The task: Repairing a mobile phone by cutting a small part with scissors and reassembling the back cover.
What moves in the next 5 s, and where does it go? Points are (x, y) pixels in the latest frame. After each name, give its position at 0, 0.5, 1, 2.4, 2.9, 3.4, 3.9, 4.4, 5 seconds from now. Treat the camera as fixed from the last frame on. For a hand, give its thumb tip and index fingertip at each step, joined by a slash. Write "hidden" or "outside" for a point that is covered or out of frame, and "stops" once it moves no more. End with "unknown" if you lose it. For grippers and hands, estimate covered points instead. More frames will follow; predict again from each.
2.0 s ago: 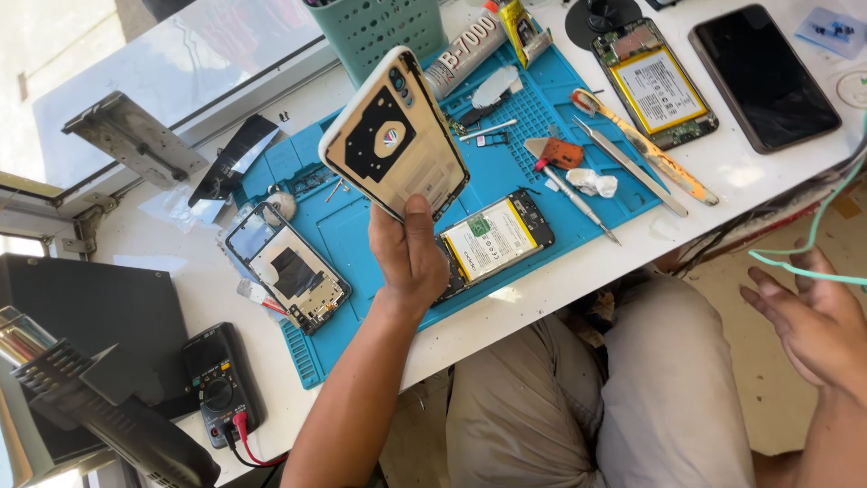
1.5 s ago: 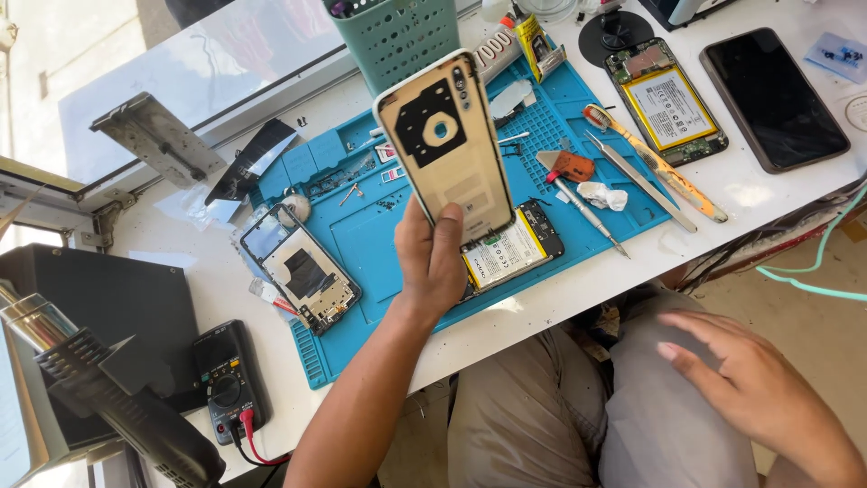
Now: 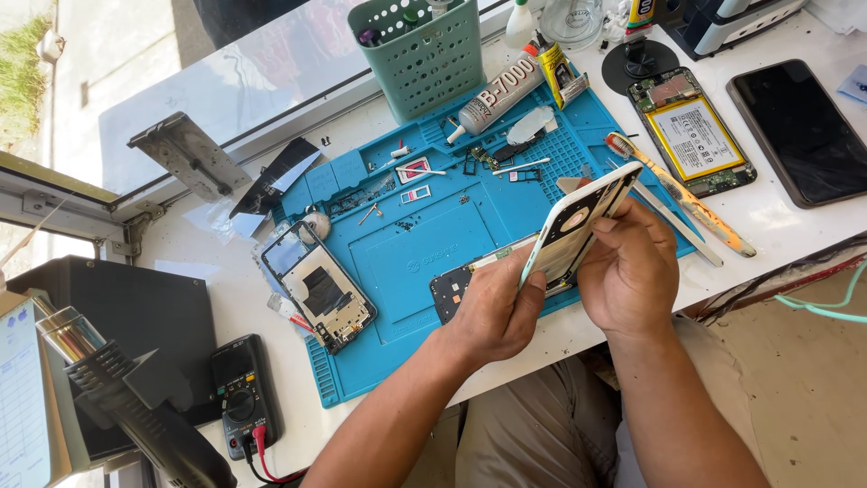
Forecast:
mint green phone back cover: (576, 225) (575, 227) (572, 227) (564, 217) (553, 213) (545, 217) (520, 204) (508, 197) (513, 199)
left hand: (533, 272)/(556, 243) (532, 271)/(555, 240) (531, 275)/(551, 244) (521, 268)/(538, 235) (530, 268)/(537, 235) (514, 263)/(533, 234) (501, 250)/(521, 228) (498, 241)/(505, 206) (501, 244)/(506, 207)
right hand: (597, 228)/(589, 210) (594, 231)/(588, 207) (589, 236)/(584, 208) (579, 239)/(589, 198) (574, 219)/(578, 212) (568, 216)/(573, 218) (537, 236)/(542, 237) (574, 245)/(598, 248) (612, 241)/(598, 220)

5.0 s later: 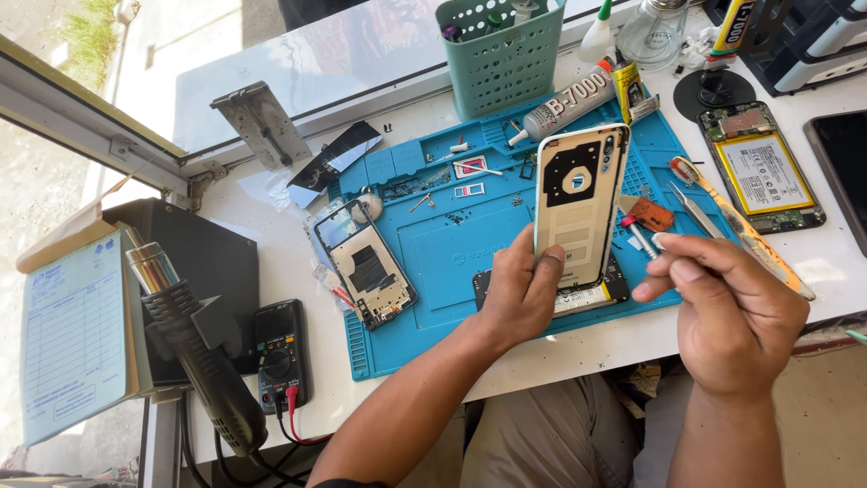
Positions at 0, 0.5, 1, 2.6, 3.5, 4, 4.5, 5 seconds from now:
mint green phone back cover: (580, 206) (584, 207) (584, 211) (615, 221) (616, 228) (645, 252) (648, 258) (641, 271)
left hand: (562, 248)/(569, 213) (563, 251)/(573, 218) (566, 253)/(571, 216) (584, 258)/(605, 247) (585, 274)/(590, 233) (595, 285)/(619, 261) (606, 280)/(624, 286) (602, 289)/(623, 281)
right hand: (681, 260)/(668, 238) (675, 262)/(670, 266) (689, 272)/(677, 250) outside (812, 389)/(818, 372) (682, 271)/(680, 257) (696, 277)/(682, 273) (704, 289)/(686, 292)

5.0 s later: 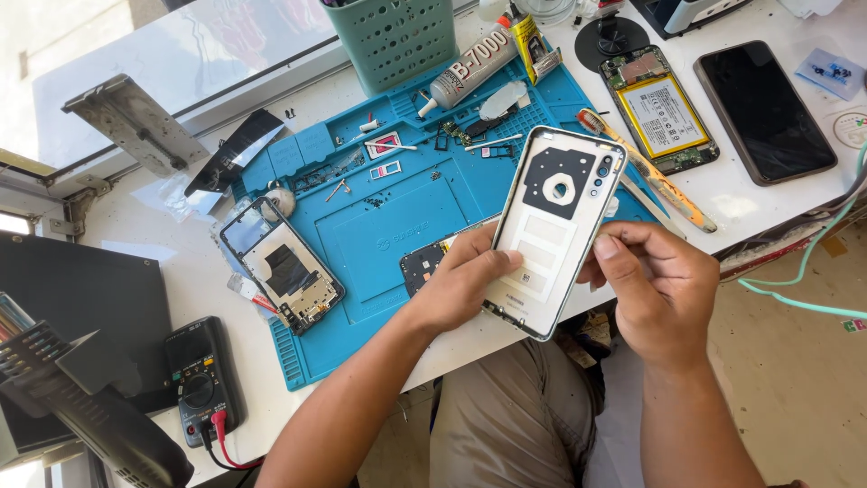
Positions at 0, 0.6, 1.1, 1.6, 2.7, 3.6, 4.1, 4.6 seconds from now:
mint green phone back cover: (553, 230) (549, 251) (554, 201) (492, 148) (482, 151) (513, 167) (547, 199) (543, 198)
left hand: (517, 255)/(540, 242) (516, 270)/(543, 257) (525, 256)/(539, 219) (483, 228)/(500, 212) (468, 214)/(472, 175) (489, 234)/(500, 223) (506, 251)/(510, 222) (506, 248)/(511, 233)
right hand: (605, 240)/(592, 245) (577, 263)/(579, 254) (574, 234)/(591, 213) (650, 189)/(642, 187) (539, 221)/(537, 213) (585, 197)/(579, 204) (611, 208)/(589, 199) (602, 213)/(579, 208)

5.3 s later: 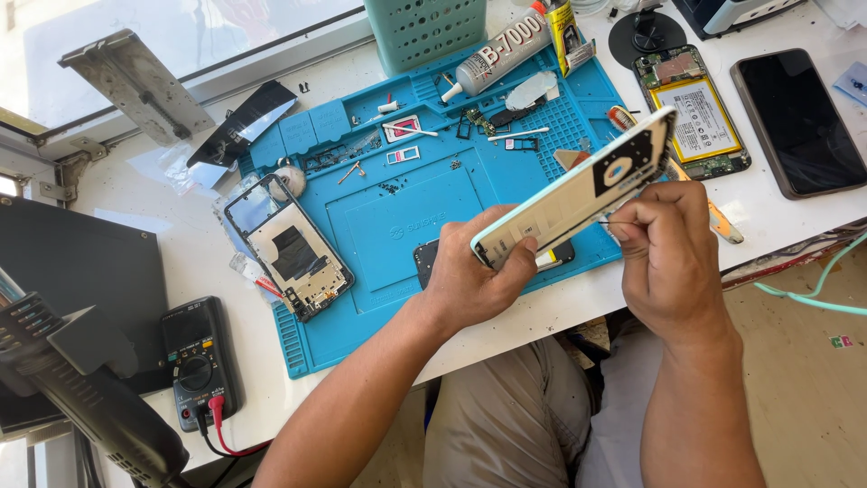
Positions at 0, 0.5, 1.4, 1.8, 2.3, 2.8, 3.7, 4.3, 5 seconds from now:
mint green phone back cover: (576, 192) (544, 132) (556, 142) (577, 159) (581, 166) (579, 158) (606, 197) (612, 208) (558, 198)
tiny thin phone part: (616, 221) (564, 233) (557, 242) (560, 254) (556, 264) (558, 257) (663, 241) (627, 240) (574, 242)
left hand: (534, 243)/(537, 217) (549, 224)/(554, 204) (560, 231)/(549, 212) (573, 252)/(565, 212) (554, 267)/(558, 207) (568, 262)/(562, 207) (555, 257)/(564, 226) (551, 254)/(560, 240) (555, 247)/(564, 247)
right hand: (634, 217)/(624, 222) (577, 229)/(566, 237) (569, 247)/(560, 247) (572, 263)/(564, 263) (566, 274)/(561, 275) (565, 270)/(568, 252) (672, 243)/(676, 239) (647, 240)/(645, 233) (594, 242)/(596, 236)

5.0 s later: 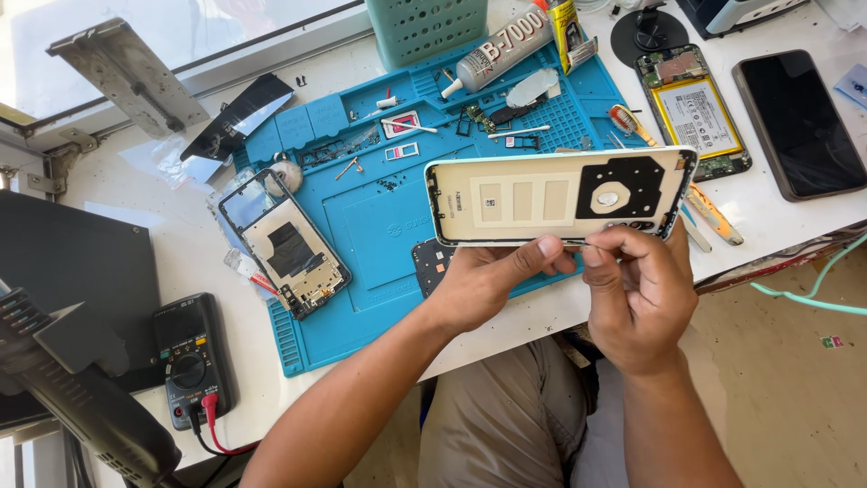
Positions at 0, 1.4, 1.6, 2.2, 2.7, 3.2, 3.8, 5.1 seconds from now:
mint green phone back cover: (559, 198) (562, 228) (557, 236) (544, 230) (528, 215) (535, 207) (543, 201) (547, 210)
left hand: (556, 247)/(565, 248) (567, 257)/(571, 230) (562, 256)/(565, 232) (546, 247)/(549, 249) (531, 234)/(520, 221) (529, 239)/(534, 228) (527, 247)/(536, 230) (547, 241)/(548, 230)
right hand: (596, 243)/(598, 236) (592, 246)/(578, 246) (581, 246)/(573, 244) (575, 259)/(637, 254) (570, 254)/(592, 237) (575, 251)/(584, 259) (578, 249)/(579, 257) (587, 247)/(598, 237)

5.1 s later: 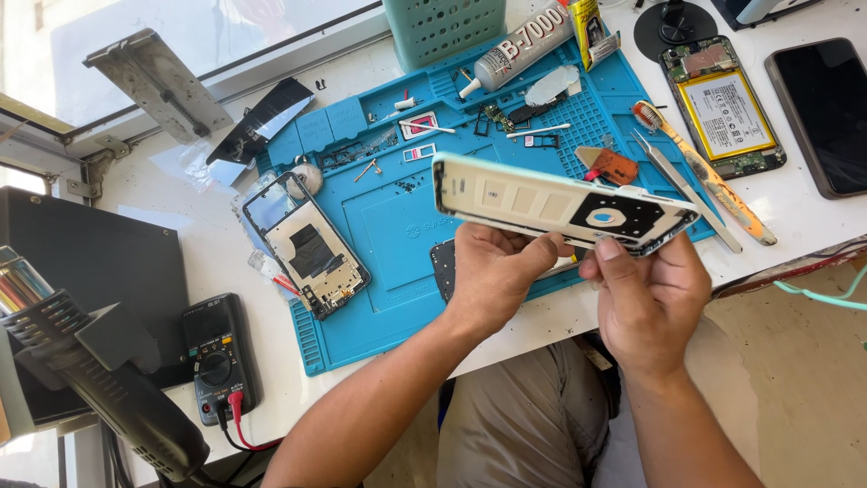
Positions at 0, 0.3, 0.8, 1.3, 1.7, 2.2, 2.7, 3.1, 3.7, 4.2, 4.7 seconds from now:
mint green phone back cover: (562, 205) (563, 224) (579, 271) (586, 278) (584, 269) (576, 265) (582, 276) (581, 278) (581, 270) (591, 248) (603, 269)
left hand: (562, 236)/(564, 226) (567, 242)/(554, 226) (575, 269)/(544, 244) (568, 281)/(550, 249) (567, 265)/(540, 244) (570, 260)/(537, 249) (572, 274)/(550, 256) (567, 274)/(546, 256) (569, 262)/(548, 254) (559, 249)/(555, 247) (577, 265)/(564, 245)
right hand: (604, 242)/(616, 232) (576, 249)/(601, 222) (591, 250)/(631, 231) (609, 251)/(643, 228) (598, 247)/(638, 230) (577, 256)/(626, 231) (580, 255)/(633, 232) (595, 252)/(636, 236) (578, 256)/(629, 233) (589, 253)/(638, 224) (609, 253)/(644, 219)

